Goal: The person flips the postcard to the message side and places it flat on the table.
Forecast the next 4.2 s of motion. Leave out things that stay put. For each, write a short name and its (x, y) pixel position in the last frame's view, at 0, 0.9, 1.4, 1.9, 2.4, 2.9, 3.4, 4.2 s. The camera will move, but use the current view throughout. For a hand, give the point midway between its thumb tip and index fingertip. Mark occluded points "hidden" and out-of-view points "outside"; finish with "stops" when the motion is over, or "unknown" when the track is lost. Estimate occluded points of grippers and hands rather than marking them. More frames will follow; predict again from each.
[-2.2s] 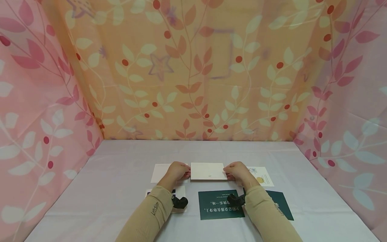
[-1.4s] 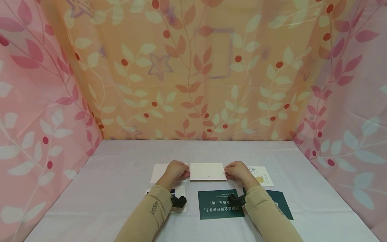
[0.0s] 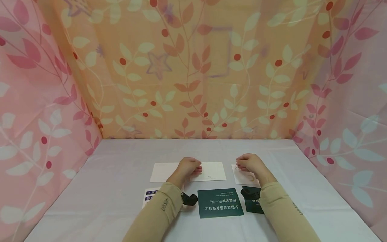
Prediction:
left hand: (199, 165) (219, 165) (227, 165) (231, 167) (231, 167) (229, 166) (233, 169) (234, 169)
right hand: (237, 161) (257, 164) (266, 166) (269, 168) (270, 170) (270, 171) (270, 171) (266, 173)

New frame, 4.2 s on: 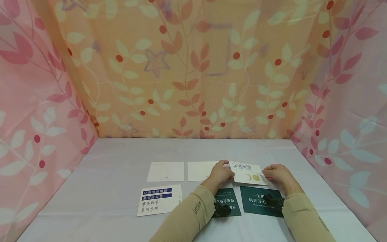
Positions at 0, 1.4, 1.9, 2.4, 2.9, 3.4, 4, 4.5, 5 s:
white postcard with moon and sun print: (248, 173) (248, 170) (248, 169) (248, 167) (249, 167) (250, 166) (249, 165) (250, 167) (249, 168)
right hand: (264, 173) (265, 171) (265, 169) (266, 169) (267, 166) (267, 165) (266, 165) (268, 166) (266, 168)

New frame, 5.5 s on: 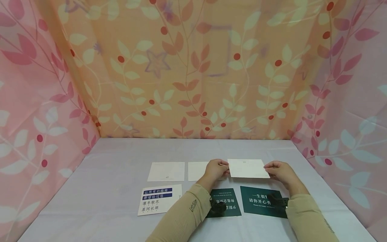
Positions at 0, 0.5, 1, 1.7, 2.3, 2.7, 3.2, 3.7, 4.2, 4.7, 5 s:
left hand: (228, 167) (227, 167) (226, 167) (225, 167) (225, 167) (225, 167) (228, 172) (230, 175) (234, 180) (237, 185) (239, 186)
right hand: (264, 169) (264, 170) (262, 170) (260, 171) (261, 171) (266, 169) (272, 171) (279, 172) (283, 181) (286, 189) (284, 190)

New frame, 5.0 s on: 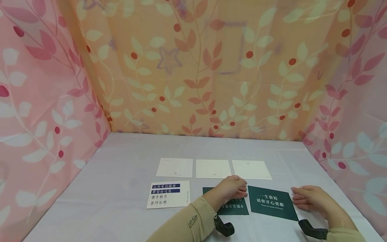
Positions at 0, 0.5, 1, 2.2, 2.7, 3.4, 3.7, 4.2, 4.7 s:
dark green postcard with white back: (272, 202) (270, 202) (270, 202) (271, 202) (269, 198) (268, 195) (268, 193) (268, 187) (268, 186)
right hand: (293, 192) (291, 193) (291, 193) (289, 193) (287, 195) (288, 195) (287, 192) (289, 187) (289, 185)

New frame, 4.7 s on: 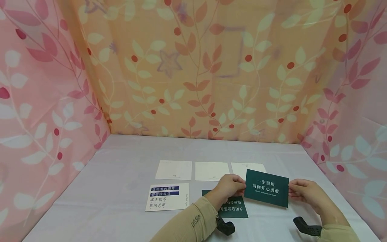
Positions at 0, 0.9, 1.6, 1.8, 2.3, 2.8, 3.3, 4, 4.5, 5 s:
dark green postcard with white back: (267, 188) (267, 184) (268, 184) (267, 186) (265, 190) (263, 193) (263, 192) (266, 195) (266, 200) (265, 201)
left hand: (246, 186) (246, 185) (244, 184) (244, 184) (242, 184) (240, 185) (240, 186) (244, 191) (243, 196) (243, 197)
right hand: (288, 187) (290, 184) (290, 187) (290, 188) (287, 195) (284, 199) (284, 197) (287, 197) (286, 201) (286, 203)

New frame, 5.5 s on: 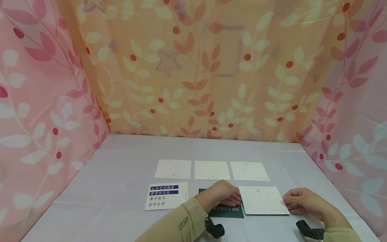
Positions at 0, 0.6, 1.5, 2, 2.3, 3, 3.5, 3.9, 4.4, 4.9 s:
left hand: (240, 196) (240, 197) (240, 195) (238, 190) (233, 186) (212, 181) (200, 185) (196, 187) stops
right hand: (283, 202) (283, 201) (283, 199) (279, 193) (272, 188) (253, 181) (244, 186) (241, 189) (239, 189) (238, 191)

